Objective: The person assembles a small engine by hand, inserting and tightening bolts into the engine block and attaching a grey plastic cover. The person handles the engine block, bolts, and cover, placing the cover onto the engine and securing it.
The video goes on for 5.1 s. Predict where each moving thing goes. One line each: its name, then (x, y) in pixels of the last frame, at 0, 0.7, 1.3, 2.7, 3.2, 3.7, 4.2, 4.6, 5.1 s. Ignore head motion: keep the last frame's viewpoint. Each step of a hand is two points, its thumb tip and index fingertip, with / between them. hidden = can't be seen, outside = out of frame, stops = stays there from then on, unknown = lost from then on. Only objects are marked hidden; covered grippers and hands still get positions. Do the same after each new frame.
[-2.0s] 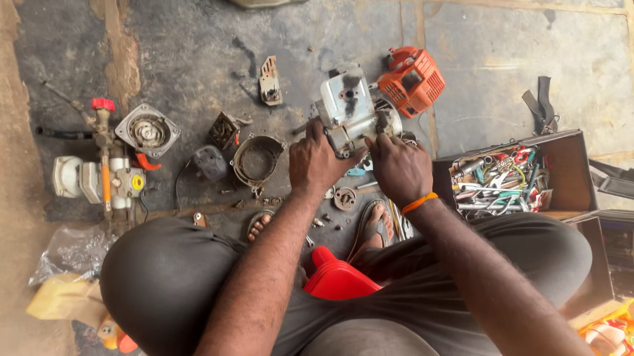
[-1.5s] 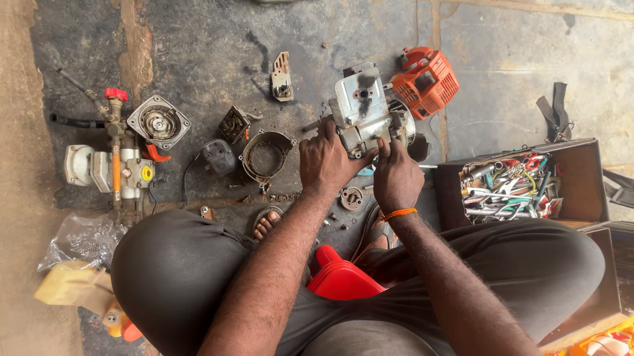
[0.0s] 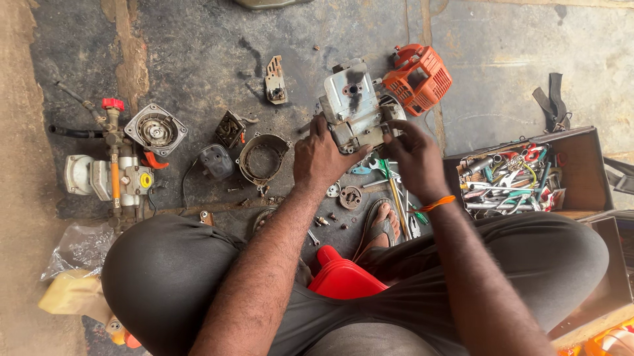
small metal hex key: (386, 129) (374, 132) (370, 133) hidden hidden hidden hidden hidden hidden
left hand: (372, 150)/(321, 116) (369, 151)/(319, 117) (371, 153)/(320, 117) (374, 150)/(324, 121) (376, 153)/(326, 126) (372, 154)/(323, 124) (383, 149)/(323, 133) (381, 155)/(327, 137) (376, 159)/(322, 134)
right hand: (384, 139)/(385, 127) (381, 139)/(381, 131) (378, 144)/(378, 132) (377, 139)/(390, 112) (377, 139)/(392, 127) (376, 140)/(386, 152) (382, 141)/(397, 140) (381, 139)/(397, 149) (379, 141)/(385, 160)

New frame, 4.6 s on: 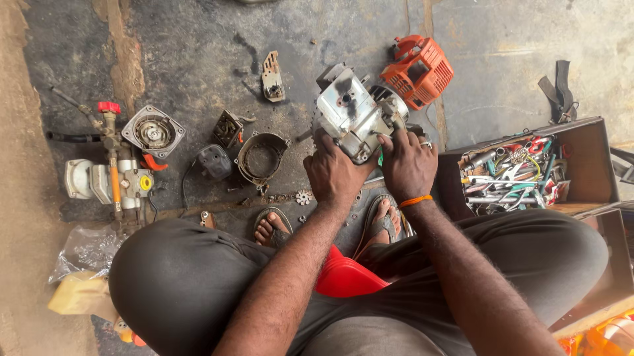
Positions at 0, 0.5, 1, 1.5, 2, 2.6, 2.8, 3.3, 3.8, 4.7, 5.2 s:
small metal hex key: hidden hidden (371, 147) (364, 137) (365, 137) (369, 140) (368, 139) (372, 142) (374, 145) (377, 123) (367, 125)
left hand: (381, 152)/(326, 135) (376, 156)/(321, 132) (365, 157)/(318, 118) (315, 98)/(311, 99) (310, 100)/(309, 102) (363, 156)/(312, 117) (360, 156)/(317, 122) (369, 154)/(318, 121) (372, 154)/(314, 119) (361, 149)/(315, 112) (363, 149)/(316, 113)
right hand: (380, 137)/(397, 146) (379, 139)/(385, 157) (374, 150)/(377, 153) (367, 147)/(370, 143) (366, 143)/(370, 133) (374, 152)/(375, 148) (375, 149)/(374, 147) (378, 150)/(377, 143) (377, 148)/(378, 144) (380, 130)/(381, 124) (372, 129)/(376, 125)

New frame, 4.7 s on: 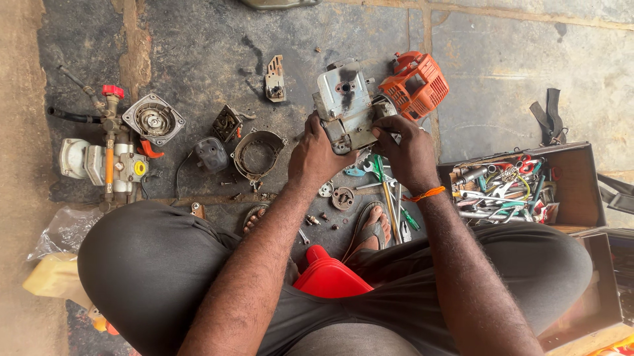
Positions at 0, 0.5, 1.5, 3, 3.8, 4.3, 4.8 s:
left hand: (356, 154)/(314, 114) (358, 153)/(314, 115) (360, 154)/(316, 118) (365, 154)/(317, 113) (370, 159)/(321, 122) stops
right hand: (375, 133)/(376, 128) (367, 132)/(372, 129) (365, 136)/(369, 131) (362, 138)/(377, 131) (373, 142)/(384, 132) stops

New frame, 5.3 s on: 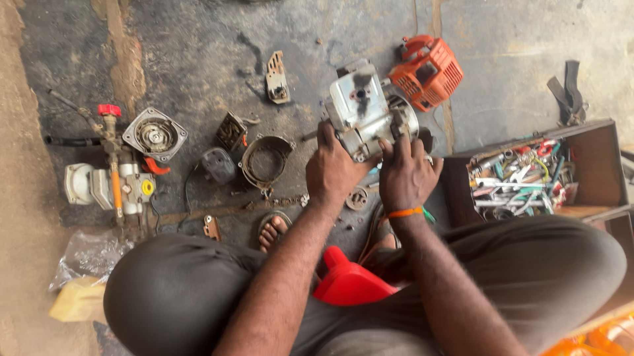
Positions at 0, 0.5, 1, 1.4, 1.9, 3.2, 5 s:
silver metal engine block: (366, 112) (365, 116) (371, 121) (373, 129) stops
left hand: (387, 157)/(330, 127) (378, 152)/(327, 118) (376, 150)/(321, 107) (325, 84)/(315, 86) (315, 76)/(308, 75) (279, 47)/(269, 49) (233, 227)/(232, 231)
right hand: (384, 142)/(399, 147) (391, 147)/(389, 127) (406, 122)/(412, 119) (385, 174)/(392, 180) (354, 219)/(363, 213) (442, 253)/(413, 224) (492, 129)/(497, 100)

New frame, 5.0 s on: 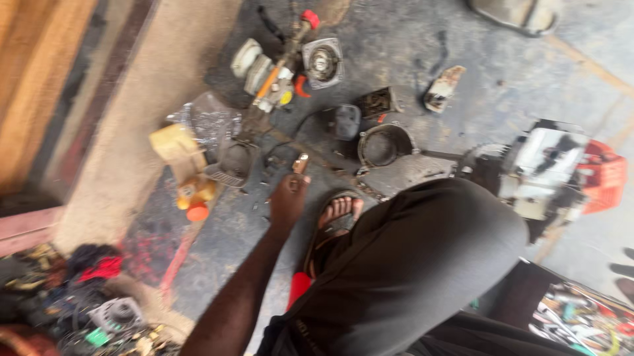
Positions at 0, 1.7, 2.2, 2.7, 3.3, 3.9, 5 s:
dark grey engine cover: (343, 123) (333, 131) (343, 134) (348, 50) outside (627, 173) (556, 167)
left hand: (308, 175)/(302, 177) (342, 110)/(323, 113) (353, 114)/(333, 112) (323, 31)/(338, 36) outside (617, 156)/(587, 155) (535, 191)/(523, 164)
right hand: (596, 269)/(618, 249) (582, 278)/(603, 256) unknown

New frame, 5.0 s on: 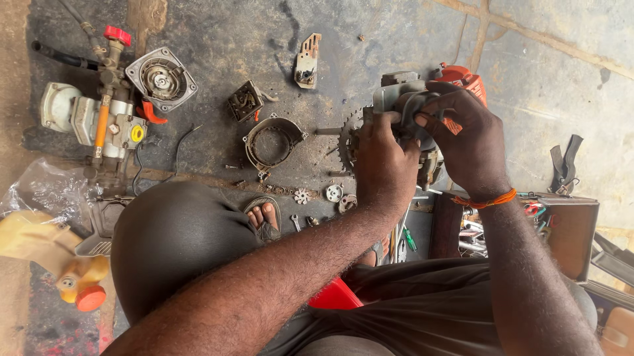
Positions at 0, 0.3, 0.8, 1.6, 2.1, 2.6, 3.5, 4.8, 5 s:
silver metal engine block: (398, 111) (398, 111) (400, 117) (393, 125) (388, 129) (391, 131) (392, 130) (388, 127) (386, 129)
dark grey engine cover: (418, 117) (415, 116) (408, 119) (398, 121) (391, 116) (391, 120) (394, 120) (389, 116) (388, 117)
left hand: (414, 142)/(395, 120) (409, 139)/(387, 118) (426, 145)/(362, 107) (393, 158)/(390, 84) (393, 151)/(384, 80) (398, 152)/(390, 83) (400, 151)/(390, 83) (394, 152)/(382, 81) (393, 148)/(382, 79)
right hand: (419, 120)/(429, 109) (419, 122)/(427, 108) (414, 124)/(424, 107) (397, 117)/(412, 113) (390, 112)/(407, 105) (394, 103)/(412, 119) (396, 110)/(418, 116) (386, 106)/(404, 115) (388, 112)/(406, 108)

